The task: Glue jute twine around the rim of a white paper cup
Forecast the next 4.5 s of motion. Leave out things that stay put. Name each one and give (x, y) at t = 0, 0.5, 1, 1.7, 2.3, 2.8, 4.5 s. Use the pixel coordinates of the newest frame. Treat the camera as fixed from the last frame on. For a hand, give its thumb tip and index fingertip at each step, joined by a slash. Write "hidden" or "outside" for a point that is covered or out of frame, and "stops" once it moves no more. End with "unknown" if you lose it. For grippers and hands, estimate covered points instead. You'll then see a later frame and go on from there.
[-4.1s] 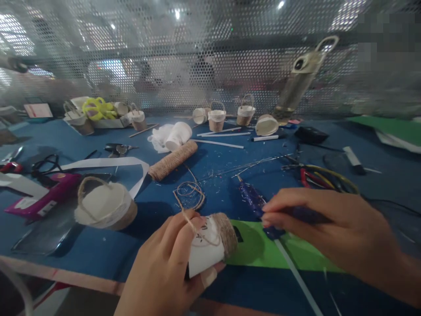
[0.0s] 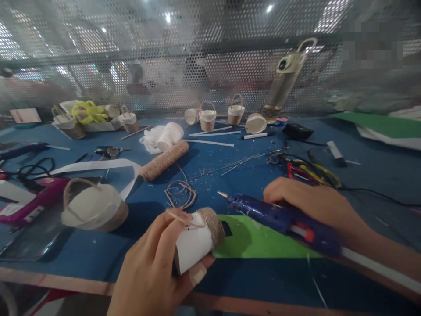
blue hot glue gun: (284, 221) (246, 207) stops
right hand: (270, 208)/(270, 211) (255, 212)/(245, 219) (222, 218)/(212, 221) (241, 182)/(234, 187) (251, 188)/(249, 201) (257, 160)/(249, 167) (231, 190)/(236, 201)

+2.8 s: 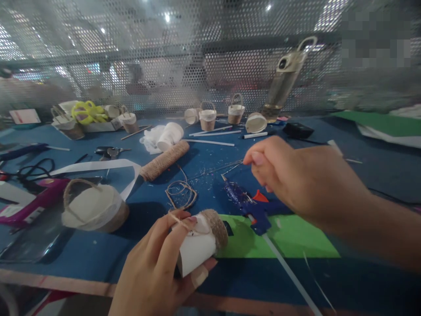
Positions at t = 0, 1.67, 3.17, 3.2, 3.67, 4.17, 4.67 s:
right hand: (259, 159)/(251, 167) (233, 191)/(237, 201) (239, 187)/(220, 188) (237, 188)/(220, 188) (244, 187)/(227, 203) (234, 202)/(227, 219) (232, 191)/(241, 216)

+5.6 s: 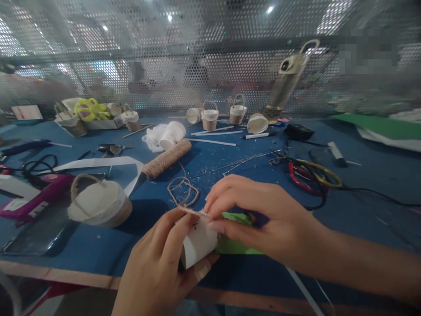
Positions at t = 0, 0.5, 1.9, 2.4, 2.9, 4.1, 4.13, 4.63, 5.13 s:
right hand: (207, 223)/(211, 229) (208, 221)/(216, 229) (222, 224)/(227, 235) (223, 228)/(224, 238) (229, 233)/(230, 246) (227, 236)/(232, 248) (226, 236)/(231, 248) (225, 239)/(228, 251) (233, 237)/(233, 244)

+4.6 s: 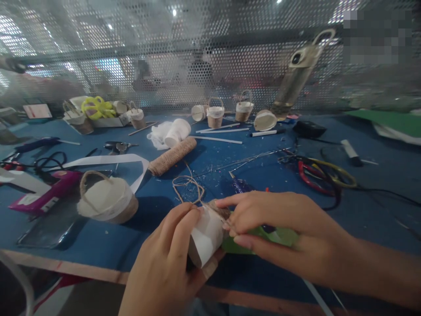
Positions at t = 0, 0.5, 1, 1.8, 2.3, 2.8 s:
blue hot glue gun: (243, 187) (243, 187) (260, 204) (292, 225) (327, 248) (329, 251)
light green sheet: (275, 237) (275, 237) (275, 237) (267, 225) (263, 220) (263, 220)
left hand: (215, 243)/(200, 211) (214, 243)/(200, 211) (213, 250)/(198, 213) (213, 248)/(192, 208) (218, 252)/(199, 213) (220, 250)/(200, 213)
right hand: (234, 239)/(237, 251) (242, 237)/(242, 244) (288, 210)/(258, 196) unknown

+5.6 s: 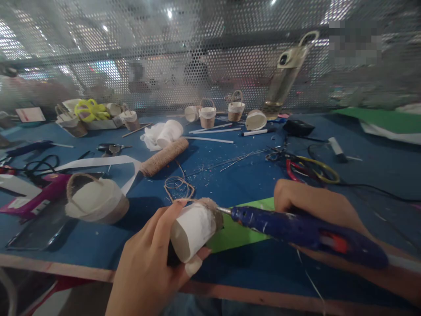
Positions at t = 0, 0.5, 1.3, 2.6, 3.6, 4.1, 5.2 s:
blue hot glue gun: hidden (253, 195) (230, 180) stops
left hand: (201, 240)/(184, 204) (200, 241)/(187, 208) (196, 242)/(192, 213) (195, 240)/(191, 213) (188, 239)/(192, 214) (191, 240)/(192, 213) (200, 243)/(190, 213)

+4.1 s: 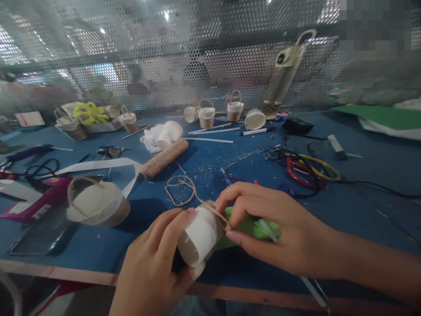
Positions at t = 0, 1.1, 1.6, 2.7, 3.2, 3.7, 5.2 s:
left hand: (193, 241)/(193, 215) (203, 244)/(192, 215) (202, 243)/(190, 213) (204, 244)/(191, 212) stops

